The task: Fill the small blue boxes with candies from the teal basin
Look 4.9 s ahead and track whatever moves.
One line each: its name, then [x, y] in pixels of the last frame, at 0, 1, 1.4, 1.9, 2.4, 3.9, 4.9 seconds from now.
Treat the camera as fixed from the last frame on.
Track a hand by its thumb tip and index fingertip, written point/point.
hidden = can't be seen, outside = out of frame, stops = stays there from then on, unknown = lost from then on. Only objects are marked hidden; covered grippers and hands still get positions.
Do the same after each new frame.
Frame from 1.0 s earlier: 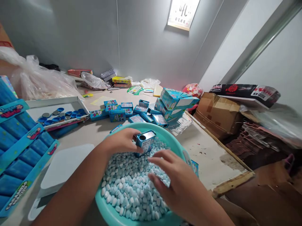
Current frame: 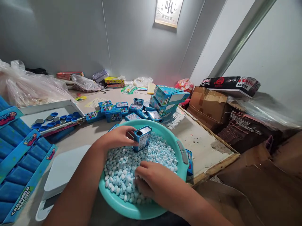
small blue candy box: [142, 138] [141, 140] [141, 142] [142, 141] [142, 140] [140, 143] [107, 117]
handful of blue and white candies: [141, 181] [140, 119] [138, 126] [142, 125] [143, 128] hidden hidden
left hand: [141, 145]/[140, 139] [137, 147]/[136, 138] [137, 147]/[135, 141] [138, 142]/[136, 137] [140, 144]/[137, 139] [137, 143]/[137, 142] [107, 127]/[101, 120]
right hand: [138, 180]/[142, 185] [137, 109]/[140, 115] [133, 114]/[133, 118] [136, 117]/[135, 117] [139, 116]/[144, 119] [139, 131]/[138, 133] [147, 171]/[148, 158]

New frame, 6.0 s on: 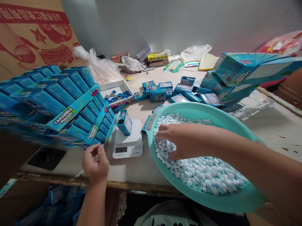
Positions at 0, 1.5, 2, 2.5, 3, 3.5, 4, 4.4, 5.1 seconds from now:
small blue candy box: [124, 123] [188, 100] [183, 116] [186, 124] [185, 124] [184, 123] [184, 123] stops
handful of blue and white candies: hidden [175, 137] [180, 141] [203, 98] [199, 106] [196, 111] [196, 111] [202, 109] hidden
left hand: [102, 146]/[99, 144] [195, 109]/[189, 102] [186, 124]/[185, 118] [191, 133]/[189, 127] [190, 134]/[190, 126] stops
right hand: [173, 156]/[159, 143] [171, 148]/[169, 129] [175, 144]/[179, 145] [206, 78]/[196, 90] [202, 92]/[198, 97] [210, 83]/[199, 100] [200, 88]/[195, 104] [221, 77]/[198, 103] [202, 89]/[188, 103]

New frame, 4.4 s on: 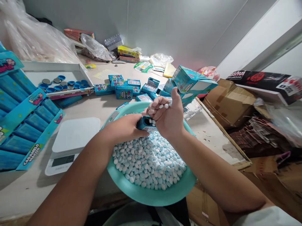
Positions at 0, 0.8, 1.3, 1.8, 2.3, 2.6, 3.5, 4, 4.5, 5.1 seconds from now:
small blue candy box: [145, 124] [146, 124] [147, 124] [146, 124] [146, 123] [146, 123] [147, 125] [66, 110] [73, 120] [73, 119]
right hand: [174, 82]/[156, 104] [159, 91]/[147, 104] [153, 116]/[164, 125] [153, 121]/[156, 123] [158, 121]/[158, 123] [147, 118]/[147, 114] [160, 99]/[160, 102] [150, 109]/[149, 111] [137, 130]/[137, 120] [139, 131]/[144, 130]

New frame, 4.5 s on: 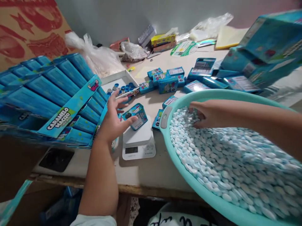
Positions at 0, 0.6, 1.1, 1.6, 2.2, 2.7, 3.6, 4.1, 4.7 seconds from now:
small blue candy box: [135, 117] [136, 116] [136, 116] [145, 106] [159, 108] [154, 112] [136, 123] stops
left hand: [137, 117]/[123, 94] [125, 108]/[117, 91] [137, 119]/[125, 98] [149, 115]/[142, 102] [156, 124]/[176, 122] [149, 121]/[148, 109] [134, 118]/[124, 95] [111, 107]/[119, 106] [102, 105]/[114, 105]
right hand: [193, 125]/[190, 112] [196, 125]/[202, 124] [195, 118]/[201, 119] [200, 115]/[200, 115] [204, 118]/[203, 119] [203, 113]/[203, 115] [196, 126]/[197, 118] [196, 125]/[200, 121] [203, 123]/[206, 122]

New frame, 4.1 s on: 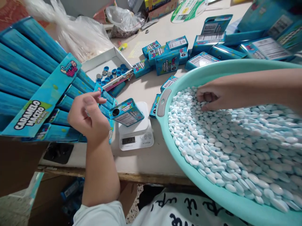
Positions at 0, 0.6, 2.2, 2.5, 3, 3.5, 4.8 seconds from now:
small blue candy box: [128, 113] [128, 113] [133, 107] [122, 116] [121, 118] [121, 118] [100, 150]
left hand: [89, 96]/[103, 95] [77, 95]/[97, 94] [130, 113]/[121, 98] [123, 116]/[107, 92] [90, 98]/[99, 90] [98, 99]/[103, 93] [98, 168]/[77, 184]
right hand: [199, 109]/[203, 104] [207, 107]/[210, 105] [207, 100]/[198, 99] [208, 100]/[197, 102] [202, 114]/[201, 106] [205, 109]/[204, 111] [202, 107]/[198, 107]

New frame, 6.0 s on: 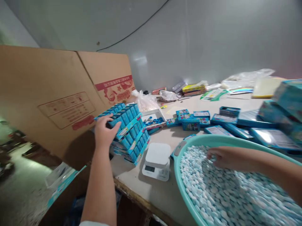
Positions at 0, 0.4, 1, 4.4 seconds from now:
left hand: [119, 122]/[113, 123] [118, 125]/[112, 122] [157, 117]/[156, 116] [133, 105]/[132, 105]
right hand: [215, 165]/[208, 162] [210, 163]/[207, 163] [210, 170]/[207, 160] [212, 162]/[206, 159]

